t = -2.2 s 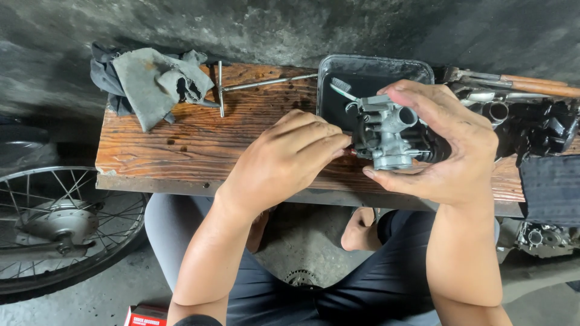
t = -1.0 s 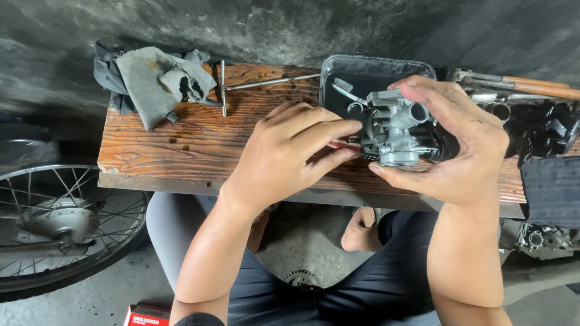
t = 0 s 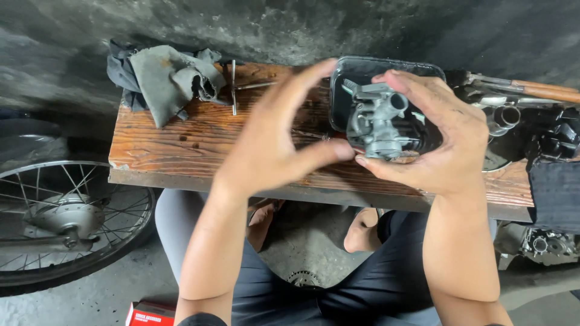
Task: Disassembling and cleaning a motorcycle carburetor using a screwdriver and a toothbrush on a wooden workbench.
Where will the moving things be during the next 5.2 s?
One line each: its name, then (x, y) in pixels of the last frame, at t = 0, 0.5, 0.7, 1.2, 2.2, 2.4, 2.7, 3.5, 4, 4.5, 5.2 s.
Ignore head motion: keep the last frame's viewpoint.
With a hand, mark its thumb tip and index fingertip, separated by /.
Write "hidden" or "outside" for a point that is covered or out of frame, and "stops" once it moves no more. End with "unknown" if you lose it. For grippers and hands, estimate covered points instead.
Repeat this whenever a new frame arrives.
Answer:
silver metal carburetor body: (384, 121) (319, 84) (287, 67) (309, 80) (290, 120) (273, 128) (252, 119) (277, 116) (290, 116) stops
small round metal cap: hidden hidden hidden hidden hidden (348, 127) (342, 125) (355, 128) (343, 134) (346, 132) (375, 126)
left hand: (349, 150)/(334, 63) (338, 125)/(307, 59) (316, 107)/(266, 43) (334, 118)/(288, 42) (312, 147)/(267, 93) (298, 154)/(248, 107) (283, 140)/(224, 105) (309, 131)/(252, 97) (327, 139)/(270, 96) (234, 85)/(181, 61) (303, 130)/(295, 109)
right hand: (351, 150)/(391, 76) (382, 127)/(413, 44) (379, 100)/(378, 84) (367, 106)/(368, 101) (355, 127)/(351, 121) (350, 134)/(349, 127) (340, 134)/(347, 126) (349, 129)/(357, 136) (339, 136)/(345, 142) (342, 138)/(370, 118) (375, 130)/(382, 125)

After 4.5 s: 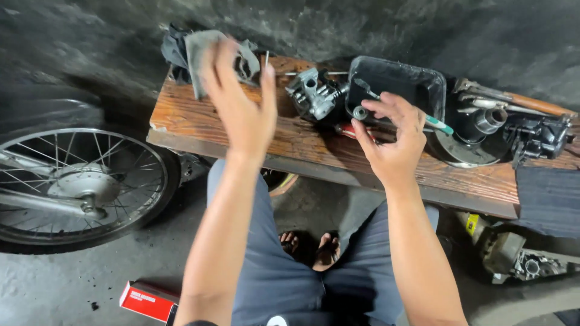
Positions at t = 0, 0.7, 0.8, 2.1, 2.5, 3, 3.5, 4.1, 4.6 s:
small round metal cap: (360, 112) (384, 111) (385, 114) (385, 104) (383, 107) (377, 102) (377, 102) (379, 101) (382, 104)
green and white toothbrush: (403, 107) (403, 107) (403, 107) (404, 99) (441, 99) (429, 130) (423, 124) (433, 122) (441, 122)
left hand: (272, 65)/(234, 39) (327, 101)/(322, 81) (366, 125)/(368, 100) (390, 109)/(389, 94) (389, 114)/(380, 100) (380, 107)/(369, 98) (380, 109)/(366, 104) (382, 109)/(372, 101) (384, 110)/(385, 92)
right hand: (356, 119)/(381, 100) (384, 114)/(391, 110) (389, 114)/(395, 110) (415, 104)/(424, 101) (470, 101)/(469, 107) (466, 137)/(449, 134) (458, 136)/(446, 129) (466, 133)/(452, 127) (466, 132)/(460, 124)

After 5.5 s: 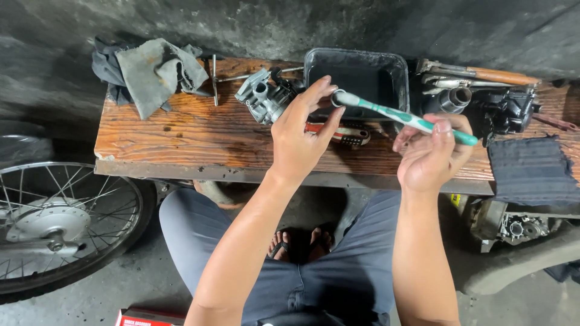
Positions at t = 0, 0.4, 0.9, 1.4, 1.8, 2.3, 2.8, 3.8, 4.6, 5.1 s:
green and white toothbrush: (405, 118) (412, 121) (390, 118) (407, 116) (403, 121) (407, 121) (394, 110) (412, 117) (408, 117) (405, 119)
left hand: (339, 107)/(325, 77) (344, 107)/(336, 86) (338, 104)/(339, 93) (343, 107)/(330, 90) (342, 109)/(325, 85) (343, 107)/(326, 79) (344, 106)/(341, 94) (346, 107)/(336, 92) (348, 112)/(334, 108) (345, 109)/(333, 104)
right hand: (444, 122)/(431, 122) (461, 128)/(445, 125) (408, 118)/(397, 117) (451, 130)/(431, 126) (447, 132)/(430, 130) (458, 132)/(440, 130) (421, 120)/(408, 115) (455, 131)/(440, 124) (456, 132)/(440, 128) (455, 135)/(441, 129)

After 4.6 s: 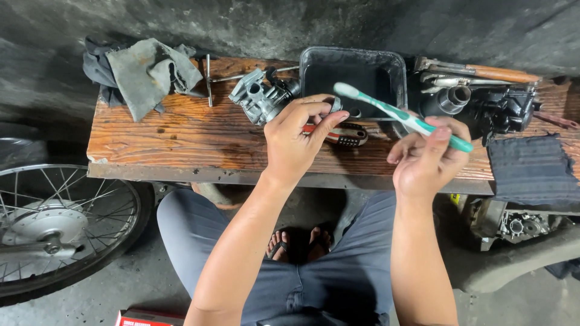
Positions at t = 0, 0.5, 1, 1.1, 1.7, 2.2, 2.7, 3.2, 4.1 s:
green and white toothbrush: (403, 117) (400, 119) (386, 118) (387, 120) (392, 120) (407, 117) (400, 114) (399, 116) (404, 112)
left hand: (342, 113)/(327, 109) (339, 110)/(326, 105) (339, 107)/(336, 93) (340, 108)/(336, 95) (341, 109)/(327, 104) (337, 106)/(330, 101) (335, 107)/(328, 106) (339, 110)/(331, 101) (338, 109)/(327, 107)
right hand: (452, 132)/(436, 128) (452, 135)/(438, 129) (417, 124)/(405, 119) (419, 124)/(405, 118) (444, 134)/(430, 126) (459, 138)/(444, 127) (449, 135)/(437, 124) (442, 131)/(427, 121) (447, 135)/(433, 125)

